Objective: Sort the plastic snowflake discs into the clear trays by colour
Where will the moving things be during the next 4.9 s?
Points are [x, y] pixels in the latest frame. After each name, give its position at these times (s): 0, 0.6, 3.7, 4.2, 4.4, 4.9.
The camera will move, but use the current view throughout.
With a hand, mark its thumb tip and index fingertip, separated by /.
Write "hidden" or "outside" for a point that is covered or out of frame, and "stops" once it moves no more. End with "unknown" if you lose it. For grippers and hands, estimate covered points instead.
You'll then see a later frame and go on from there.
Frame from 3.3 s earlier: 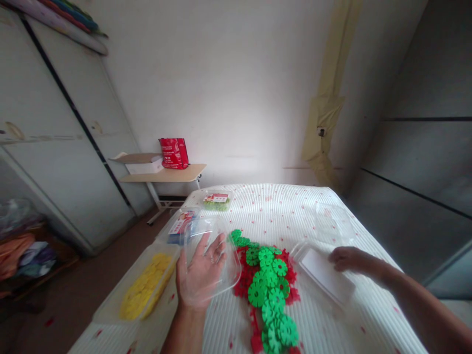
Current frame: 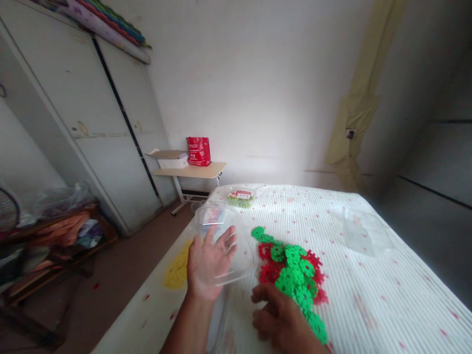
empty clear plastic tray: [223, 244] [288, 227] [330, 227] stops
clear plastic tub for yellow discs: [179, 265] [179, 265] [179, 265] [179, 265] [187, 258] [271, 270]
plain clear plastic lid: [177, 262] [177, 262] [177, 262] [177, 262] [186, 253] [270, 253]
bunch of yellow snowflake discs: [179, 267] [179, 267] [179, 267] [179, 267] [188, 259] [275, 276]
left hand: [201, 234]/[219, 221] [251, 229]/[251, 220] unknown
right hand: [253, 312]/[254, 302] [321, 234]/[313, 223] [261, 270]/[250, 254] [275, 271]/[266, 260] [283, 269]/[271, 254] [308, 256]/[299, 257]

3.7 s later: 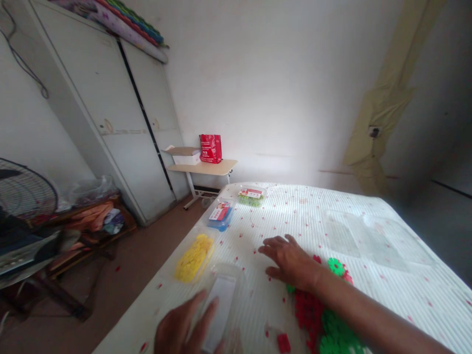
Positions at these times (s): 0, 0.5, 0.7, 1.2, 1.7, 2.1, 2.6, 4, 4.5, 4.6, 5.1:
clear plastic tub for yellow discs: [195, 257] [195, 257] [198, 253] [283, 274] [302, 279] [299, 280] [293, 280] [285, 281] [301, 277] [301, 275] [307, 262]
plain clear plastic lid: [192, 251] [192, 251] [197, 247] [284, 256] [307, 264] [304, 265] [299, 265] [310, 243] [312, 248] [311, 247] [316, 248]
bunch of yellow snowflake discs: [195, 258] [195, 258] [198, 254] [285, 279] [298, 280] [295, 285] [286, 283] [281, 279] [292, 278] [292, 277] [304, 291]
right hand: [271, 271]/[260, 253] [286, 274]/[277, 262] [295, 273]/[282, 256] [325, 263]/[314, 263] [352, 288]/[340, 288] [344, 295]/[335, 291] [335, 298]/[337, 314] [341, 270]/[346, 278] [339, 279]/[346, 290] stops

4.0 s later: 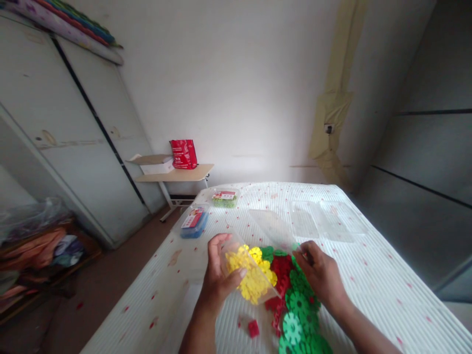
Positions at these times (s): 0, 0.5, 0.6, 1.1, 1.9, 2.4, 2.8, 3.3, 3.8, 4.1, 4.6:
clear plastic tub for yellow discs: [248, 272] [257, 265] [257, 263] [261, 251] [253, 255] [253, 252] [254, 207] [270, 211] [274, 215] stops
plain clear plastic lid: [271, 234] [272, 237] [272, 237] [276, 237] [280, 231] [282, 232] [332, 218] [361, 223] [360, 222] [359, 222] [356, 222]
bunch of yellow snowflake discs: [251, 272] [259, 269] [259, 268] [269, 277] [263, 286] [262, 287] [264, 284] stops
left hand: [241, 267]/[226, 237] [256, 262]/[248, 227] [256, 261]/[249, 225] [264, 255]/[264, 217] [249, 243]/[252, 208] [253, 251]/[266, 214] [255, 214]/[249, 185] [276, 217]/[266, 208] [277, 225]/[270, 222] [268, 229]/[262, 209] [268, 236]/[271, 232]
right hand: [298, 252]/[302, 258] [297, 260]/[302, 268] [297, 260]/[303, 268] [298, 258]/[303, 266] [306, 252]/[310, 258] [307, 252]/[311, 259] [335, 250]/[336, 255] [357, 254]/[357, 256] stops

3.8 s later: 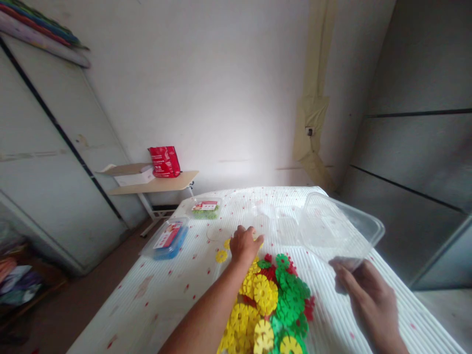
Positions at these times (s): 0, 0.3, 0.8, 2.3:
plain clear plastic lid: [340, 229] [339, 229] [336, 229] [230, 318]
left hand: [261, 236]/[255, 232] [252, 240]/[245, 219] [252, 248]/[256, 243] outside/[135, 339]
right hand: [337, 265]/[337, 267] [338, 265]/[338, 265] [336, 264]/[337, 265] [263, 311]/[260, 302]

